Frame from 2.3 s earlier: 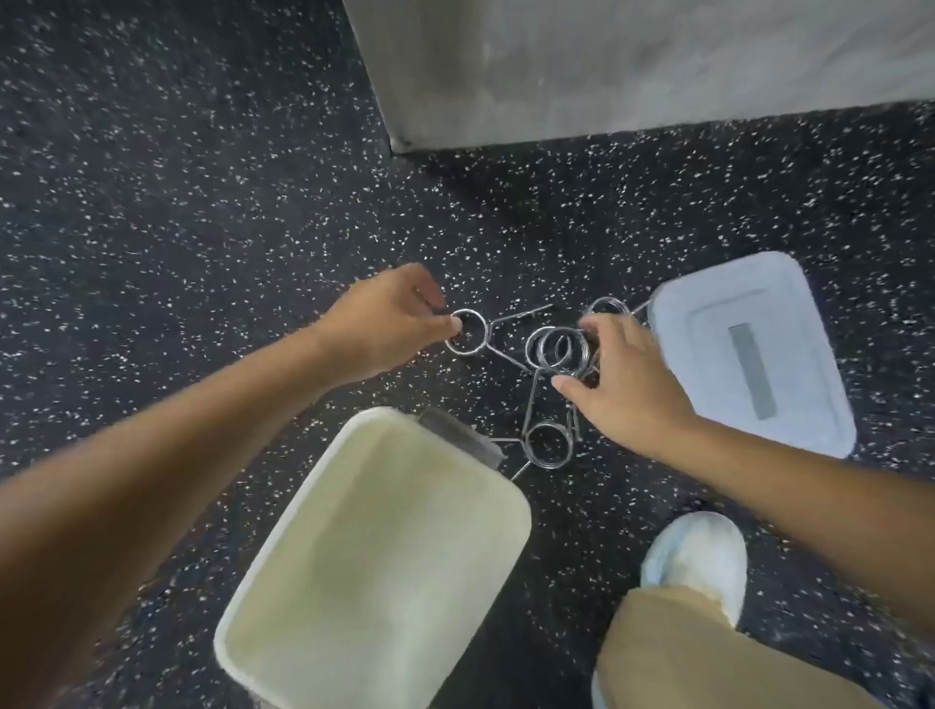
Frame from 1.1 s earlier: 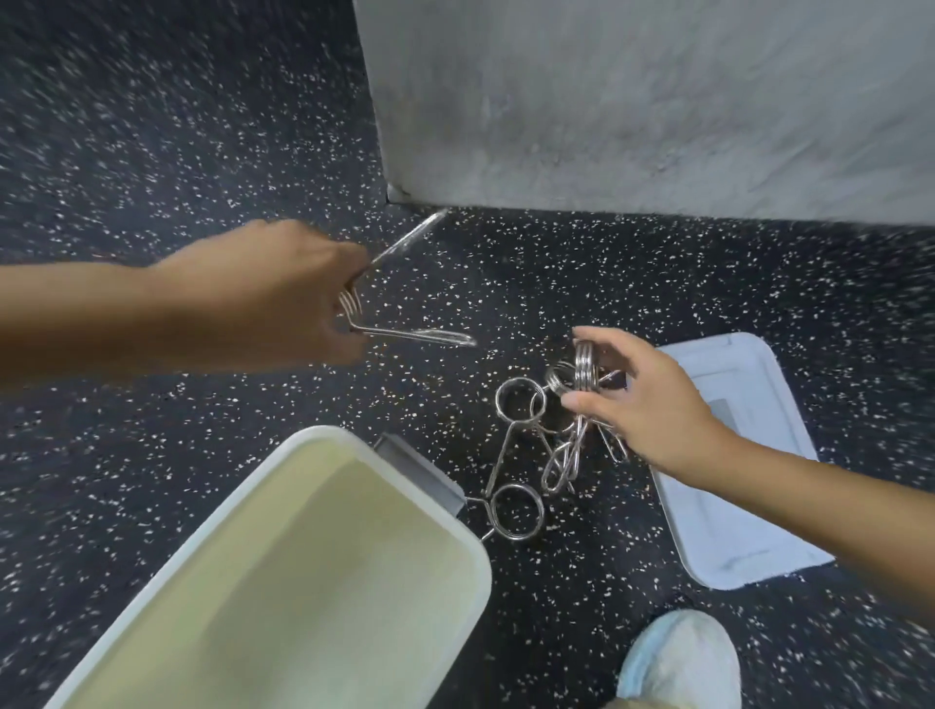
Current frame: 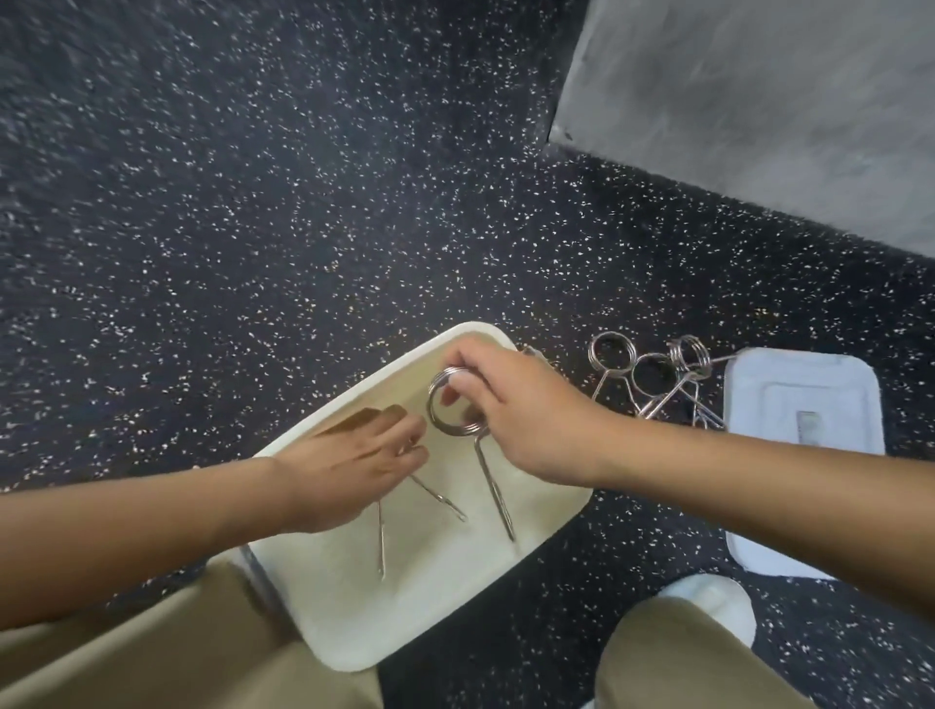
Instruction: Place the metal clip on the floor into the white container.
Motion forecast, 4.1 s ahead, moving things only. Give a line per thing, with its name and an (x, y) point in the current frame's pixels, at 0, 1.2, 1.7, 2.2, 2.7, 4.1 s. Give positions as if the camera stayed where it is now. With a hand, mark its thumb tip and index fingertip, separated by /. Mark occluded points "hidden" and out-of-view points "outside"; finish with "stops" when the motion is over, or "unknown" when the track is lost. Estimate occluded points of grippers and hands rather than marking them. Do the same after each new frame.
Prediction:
metal spring clip: (397, 482) (368, 540) (376, 491) stops
metal spring clip: (470, 424) (450, 426) (481, 430) stops
metal spring clip: (612, 367) (612, 367) (612, 367) (612, 367) (605, 359) (478, 381)
metal spring clip: (690, 365) (690, 365) (690, 365) (685, 367) (736, 383) (672, 325)
left hand: (352, 475)/(402, 462) (428, 478)/(437, 448) (618, 373)/(580, 373) (610, 386)/(614, 358) (608, 384)/(591, 366) (510, 254)/(505, 330)
right hand: (457, 370)/(442, 383) (479, 423)/(461, 407) (701, 339)/(685, 334) (664, 373)/(685, 331) (726, 380)/(736, 343) (694, 292)/(677, 261)

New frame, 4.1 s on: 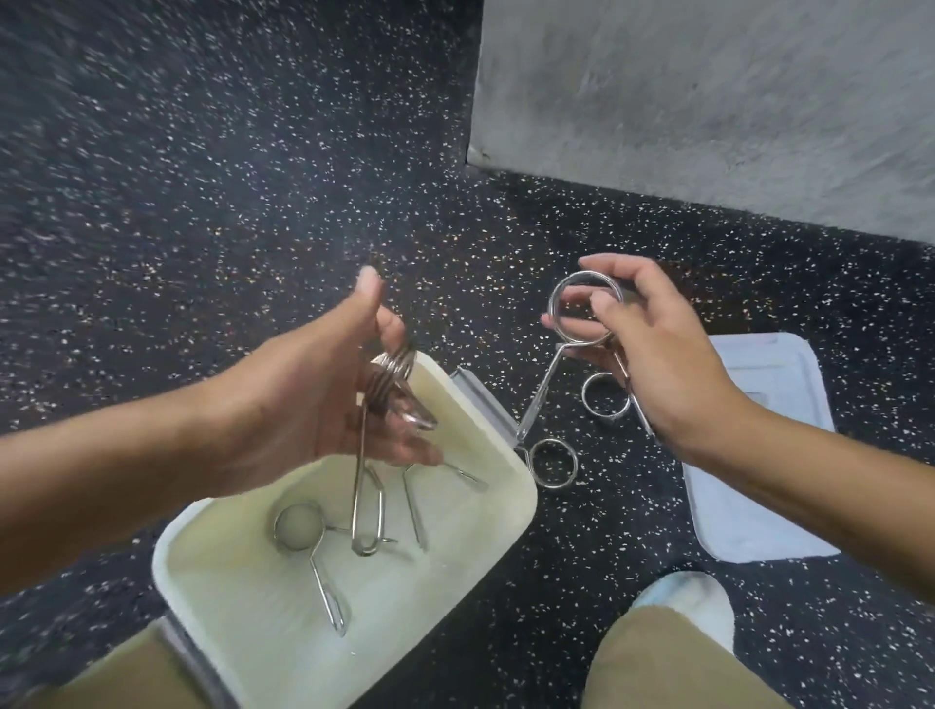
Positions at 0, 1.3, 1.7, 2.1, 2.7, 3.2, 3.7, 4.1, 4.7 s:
metal spring clip: (383, 417) (323, 531) (328, 525) (335, 526) (348, 529) stops
metal spring clip: (586, 330) (395, 460) (390, 456) (410, 447) stops
metal spring clip: (546, 463) (546, 463) (546, 463) (546, 463) (546, 463) (558, 468) (570, 438) (597, 369) (467, 312)
metal spring clip: (612, 395) (612, 395) (612, 395) (612, 395) (613, 398) (615, 371) (695, 312) (722, 297) (617, 255)
left hand: (392, 284)/(403, 361) (311, 541)/(307, 527) (348, 555)/(299, 524) (414, 481)/(413, 484) (583, 417)/(568, 426) (561, 451)/(545, 447) (582, 442)/(554, 424) (591, 370)/(581, 355) (430, 320)/(451, 313)
right hand: (600, 296)/(578, 267) (402, 441)/(385, 423) (414, 469)/(385, 410) (484, 425)/(453, 423) (610, 422)/(601, 356) (606, 395)/(604, 338) (710, 288)/(686, 277) (764, 256)/(722, 260) (651, 191)/(605, 207)

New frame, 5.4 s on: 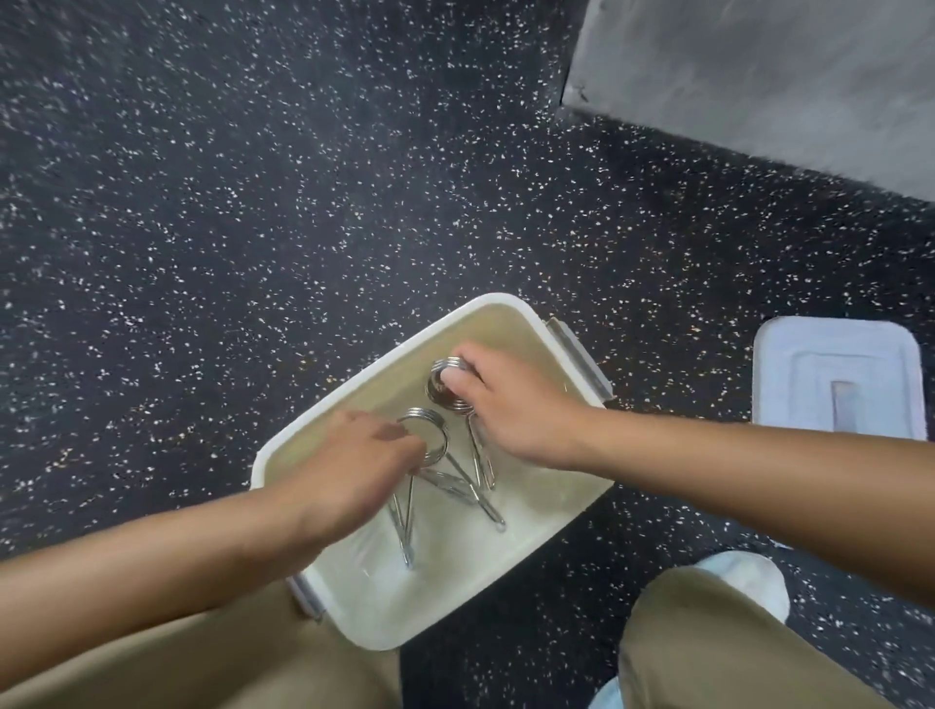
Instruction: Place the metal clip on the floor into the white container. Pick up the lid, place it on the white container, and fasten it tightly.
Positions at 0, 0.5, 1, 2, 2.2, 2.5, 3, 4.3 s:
metal spring clip: (422, 447) (398, 453) (427, 415) (427, 415) (427, 415) (427, 415) (427, 415) hidden
metal spring clip: (457, 395) (471, 402) (484, 412) (484, 412) (484, 412) (484, 412) (484, 412) hidden
white plastic container: (431, 472) (431, 472) (431, 472) (429, 462) (439, 461) (530, 457) (562, 469) (562, 469)
white lid with gray handle: (843, 415) (843, 415) (843, 415) (844, 434) (849, 431) (863, 393) (868, 363) (566, 457)
left hand: (424, 449)/(406, 481) (402, 461)/(385, 484) (472, 454)/(467, 473) (640, 520)/(599, 458) (646, 515)/(613, 446) (705, 430)/(673, 384) (615, 293)/(617, 333) (485, 595)/(567, 567)
right hand: (445, 371)/(455, 395) (497, 415)/(461, 355) (596, 371)/(565, 363) (853, 425)/(880, 436) (837, 420)/(880, 442) (848, 382)/(886, 419) (841, 344)/(884, 386) (586, 384)/(596, 425)

